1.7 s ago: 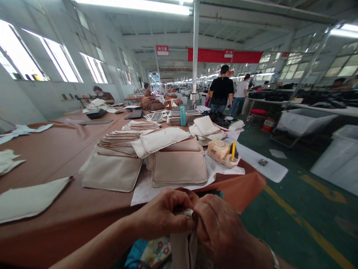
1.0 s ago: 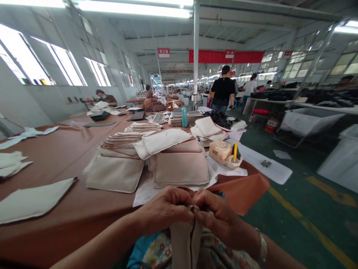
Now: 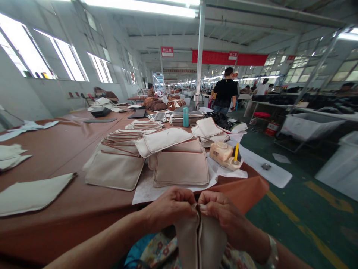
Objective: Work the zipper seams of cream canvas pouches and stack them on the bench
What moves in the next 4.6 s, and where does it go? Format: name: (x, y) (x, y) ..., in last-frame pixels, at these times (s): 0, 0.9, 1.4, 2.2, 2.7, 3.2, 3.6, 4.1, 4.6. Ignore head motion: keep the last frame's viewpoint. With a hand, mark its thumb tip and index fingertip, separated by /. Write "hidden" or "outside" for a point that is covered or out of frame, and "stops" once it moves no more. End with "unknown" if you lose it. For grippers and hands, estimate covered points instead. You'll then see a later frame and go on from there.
cream canvas pouch with brown zipper: (200, 239) (201, 244) (201, 250) (207, 251) (209, 246) (206, 247) (206, 251) (204, 256) (205, 259)
left hand: (196, 217)/(192, 216) (197, 218)/(194, 226) (210, 212)/(202, 228) (200, 222)/(199, 231) (201, 237)/(201, 212) (194, 213)/(195, 215) (195, 219)/(196, 220) (193, 222)/(199, 220) (207, 229)/(199, 236)
right hand: (201, 212)/(203, 213) (203, 214)/(205, 214) (210, 218)/(209, 226) (208, 221)/(218, 231) (209, 211)/(215, 223) (205, 211)/(203, 221) (205, 216)/(205, 226) (208, 222)/(206, 228) (209, 224)/(208, 231)

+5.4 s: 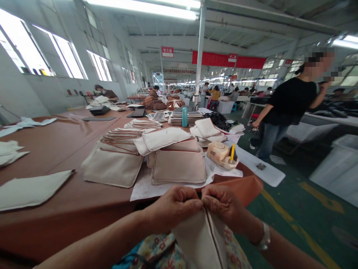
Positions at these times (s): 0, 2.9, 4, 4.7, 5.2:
cream canvas pouch with brown zipper: (201, 239) (176, 177) (173, 167) stops
cream canvas pouch with brown zipper: (164, 138) (164, 138) (158, 129) (151, 93) (195, 213)
left hand: (205, 204)/(195, 213) (154, 166)/(147, 161) (143, 126)/(142, 127) (152, 80)/(157, 78) (201, 232)/(203, 213)
right hand: (202, 199)/(207, 208) (208, 168)/(200, 166) (175, 178)/(171, 167) (197, 151)/(195, 145) (206, 193)/(196, 180)

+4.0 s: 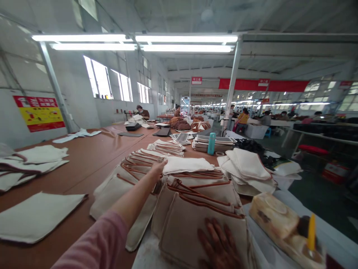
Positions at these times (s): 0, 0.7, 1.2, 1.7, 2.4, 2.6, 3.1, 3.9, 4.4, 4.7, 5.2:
cream canvas pouch with brown zipper: (204, 235) (212, 255) stops
cream canvas pouch with brown zipper: (186, 164) (204, 141) hidden hidden hidden hidden hidden hidden hidden hidden hidden
left hand: (169, 156)/(168, 156) (242, 130)/(235, 116) unknown
right hand: (204, 253)/(200, 231) (273, 253)/(259, 226) unknown

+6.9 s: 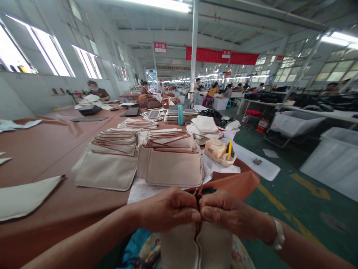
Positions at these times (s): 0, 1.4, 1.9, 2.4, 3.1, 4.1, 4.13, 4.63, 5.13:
cream canvas pouch with brown zipper: (196, 244) (200, 237) (176, 252) (177, 246) (194, 232) (201, 238) stops
left hand: (202, 213)/(185, 223) (165, 221)/(158, 215) unknown
right hand: (204, 211)/(216, 224) (222, 192)/(227, 204) (193, 238)/(208, 229) (199, 210)/(195, 205) (197, 203)/(202, 206) (200, 208)/(202, 211) stops

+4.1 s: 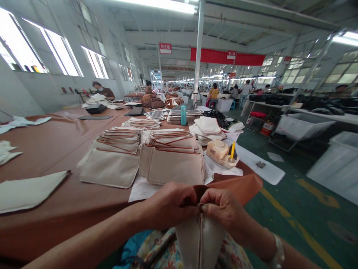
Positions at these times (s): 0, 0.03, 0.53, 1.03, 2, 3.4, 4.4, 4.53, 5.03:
cream canvas pouch with brown zipper: (200, 238) (200, 238) (200, 241) (199, 240) (196, 253) (198, 247) (187, 243) (189, 245) (190, 248)
left hand: (199, 212)/(192, 211) (199, 211)/(191, 212) (201, 209)/(192, 211) (201, 209)/(192, 216) (208, 221)/(198, 227) (202, 211)/(188, 227) (199, 217)/(199, 224) (201, 219)/(201, 226) (205, 225)/(201, 234)

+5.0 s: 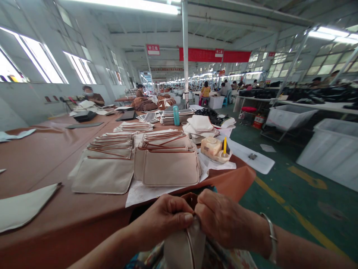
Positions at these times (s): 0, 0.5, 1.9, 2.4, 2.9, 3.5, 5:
cream canvas pouch with brown zipper: (171, 168) (171, 168) (171, 168) (170, 169) (167, 179) (156, 210) (191, 180)
cream canvas pouch with brown zipper: (185, 244) (183, 243) (195, 111) (198, 125) stops
left hand: (195, 219)/(194, 228) (193, 225)/(188, 227) (166, 157)/(166, 150) (184, 158)/(184, 160) unknown
right hand: (201, 217)/(200, 225) (200, 205)/(199, 215) (204, 112)/(205, 111) (190, 140)/(188, 142) (173, 153)/(173, 151) (165, 171)/(158, 178) (190, 164)/(193, 166)

